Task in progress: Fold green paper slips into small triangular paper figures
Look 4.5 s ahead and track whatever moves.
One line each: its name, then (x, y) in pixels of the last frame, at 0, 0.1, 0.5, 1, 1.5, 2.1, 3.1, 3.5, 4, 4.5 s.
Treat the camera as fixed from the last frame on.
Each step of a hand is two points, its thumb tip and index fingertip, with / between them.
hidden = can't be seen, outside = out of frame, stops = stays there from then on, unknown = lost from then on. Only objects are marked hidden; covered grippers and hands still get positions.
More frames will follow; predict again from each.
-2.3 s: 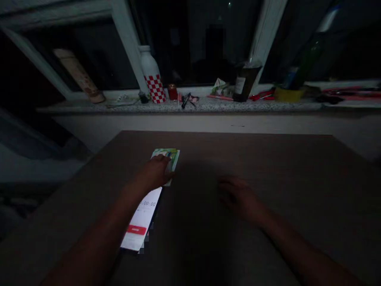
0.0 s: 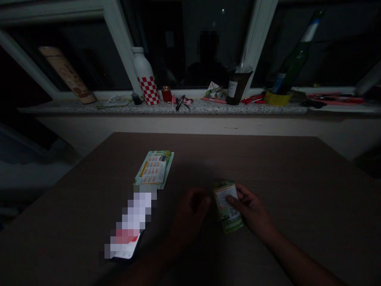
green printed paper slip: (228, 207) (228, 208) (226, 209) (222, 207) stops
left hand: (209, 196)/(207, 196) (209, 198)/(204, 194) (214, 201)/(215, 204) stops

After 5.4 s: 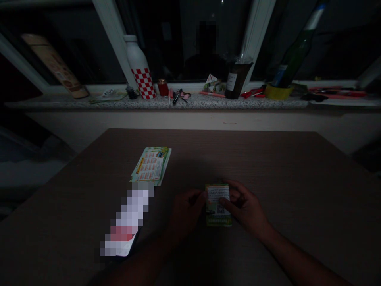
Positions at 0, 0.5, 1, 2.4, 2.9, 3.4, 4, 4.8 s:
green printed paper slip: (218, 205) (219, 204) (214, 202) (211, 202) (212, 202) (212, 202) (211, 201) (229, 201)
left hand: (207, 192)/(210, 199) (206, 192)/(209, 199) (203, 189)/(205, 193) (202, 190)/(200, 196) (202, 191)/(200, 196) (202, 190)/(200, 196) (202, 189)/(201, 194) (222, 221)/(224, 219)
right hand: (221, 199)/(222, 183) (220, 199)/(223, 180) (221, 196)/(220, 178) (222, 197)/(216, 183) (222, 201)/(217, 186) (226, 212)/(220, 189) (226, 205)/(224, 180) (237, 191)/(229, 189)

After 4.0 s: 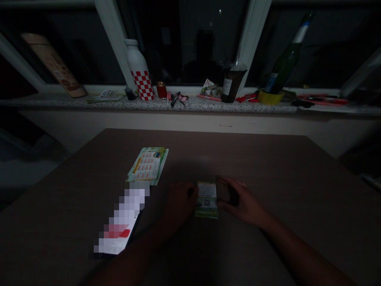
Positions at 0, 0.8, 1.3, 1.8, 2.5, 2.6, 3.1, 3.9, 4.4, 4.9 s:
green printed paper slip: (207, 200) (223, 199) (213, 206) (212, 196) (210, 197) (211, 198) (210, 197) (210, 195) (214, 198) (214, 202)
left hand: (198, 188)/(197, 193) (216, 218)/(218, 216) (205, 201)/(205, 183) (204, 198)/(204, 193) (208, 200)/(209, 199) (208, 200)/(208, 199) (205, 197)/(207, 198) (199, 194)/(200, 186) (208, 203)/(208, 203) (209, 205)/(211, 207)
right hand: (220, 203)/(218, 179) (231, 189)/(224, 188) (219, 206)/(215, 187) (224, 200)/(221, 197) (217, 205)/(214, 204) (217, 206)/(214, 204) (216, 206)/(213, 204) (222, 201)/(219, 200) (222, 202)/(221, 201) (220, 207)/(219, 206)

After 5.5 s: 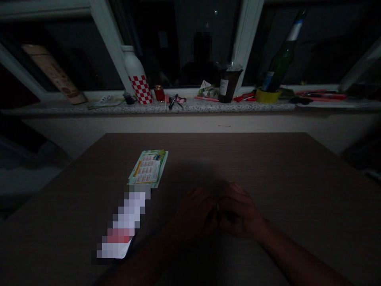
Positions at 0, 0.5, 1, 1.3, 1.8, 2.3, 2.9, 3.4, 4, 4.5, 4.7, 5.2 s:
green printed paper slip: (217, 207) (202, 193) (216, 207) (217, 208) (212, 204) (215, 206) (214, 200) (215, 197) (217, 196) (218, 199) (223, 206) (217, 210)
left hand: (214, 212)/(216, 212) (191, 198)/(194, 197) (209, 210)/(212, 209) (212, 212)/(215, 212) (199, 206)/(203, 205) (206, 210)/(209, 208) (197, 201)/(198, 200) (196, 196)/(198, 194) (205, 201)/(205, 200) (211, 206)/(213, 204) (213, 209)/(214, 204) (212, 204)/(211, 202)
right hand: (221, 211)/(223, 214) (240, 194)/(243, 198) (221, 211)/(222, 211) (222, 211)/(224, 214) (235, 202)/(237, 205) (225, 210)/(222, 207) (230, 204)/(229, 204) (230, 198)/(229, 199) (226, 198)/(226, 197) (219, 206)/(222, 198) (219, 204)/(224, 191) (222, 205)/(222, 201)

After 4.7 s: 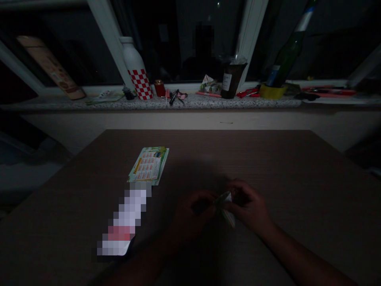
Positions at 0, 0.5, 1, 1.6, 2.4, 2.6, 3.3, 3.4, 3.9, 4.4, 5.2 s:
green printed paper slip: (226, 205) (220, 209) (218, 206) (217, 205) (215, 205) (215, 205) (215, 206) (215, 206) (216, 207) (215, 201) (216, 203)
left hand: (215, 208)/(216, 202) (214, 203)/(213, 201) (211, 200)/(210, 199) (210, 199)/(210, 199) (209, 201)/(208, 200) (209, 200)/(208, 200) (208, 199)/(208, 198) (207, 199)/(208, 197) (210, 201)/(212, 201) (212, 209)/(213, 199) (214, 206)/(215, 206)
right hand: (222, 203)/(227, 190) (224, 204)/(224, 200) (224, 200)/(223, 200) (224, 200)/(222, 199) (223, 200)/(222, 201) (224, 201)/(222, 201) (225, 200)/(222, 200) (224, 199)/(222, 200) (226, 201)/(222, 200) (226, 206)/(221, 205) (223, 208)/(220, 204)

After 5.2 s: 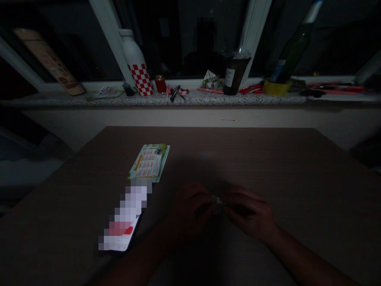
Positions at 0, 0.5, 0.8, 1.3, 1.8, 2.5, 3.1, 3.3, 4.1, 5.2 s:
green printed paper slip: (217, 202) (217, 204) (217, 204) (217, 203) (218, 202) (217, 202) (216, 201) (214, 199) (212, 195) (211, 190)
left hand: (215, 205)/(217, 205) (213, 203)/(215, 204) (213, 203)/(214, 204) (213, 203)/(214, 204) (213, 202)/(214, 202) (214, 204)/(217, 204) (212, 200)/(213, 203) (212, 198)/(211, 200) (206, 194)/(205, 194) (206, 200)/(208, 200)
right hand: (225, 208)/(222, 203) (226, 203)/(221, 202) (225, 204)/(222, 199) (226, 203)/(222, 197) (227, 201)/(222, 200) (223, 205)/(218, 200) (225, 202)/(220, 201) (226, 201)/(221, 201) (226, 196)/(223, 197) (223, 203)/(224, 203)

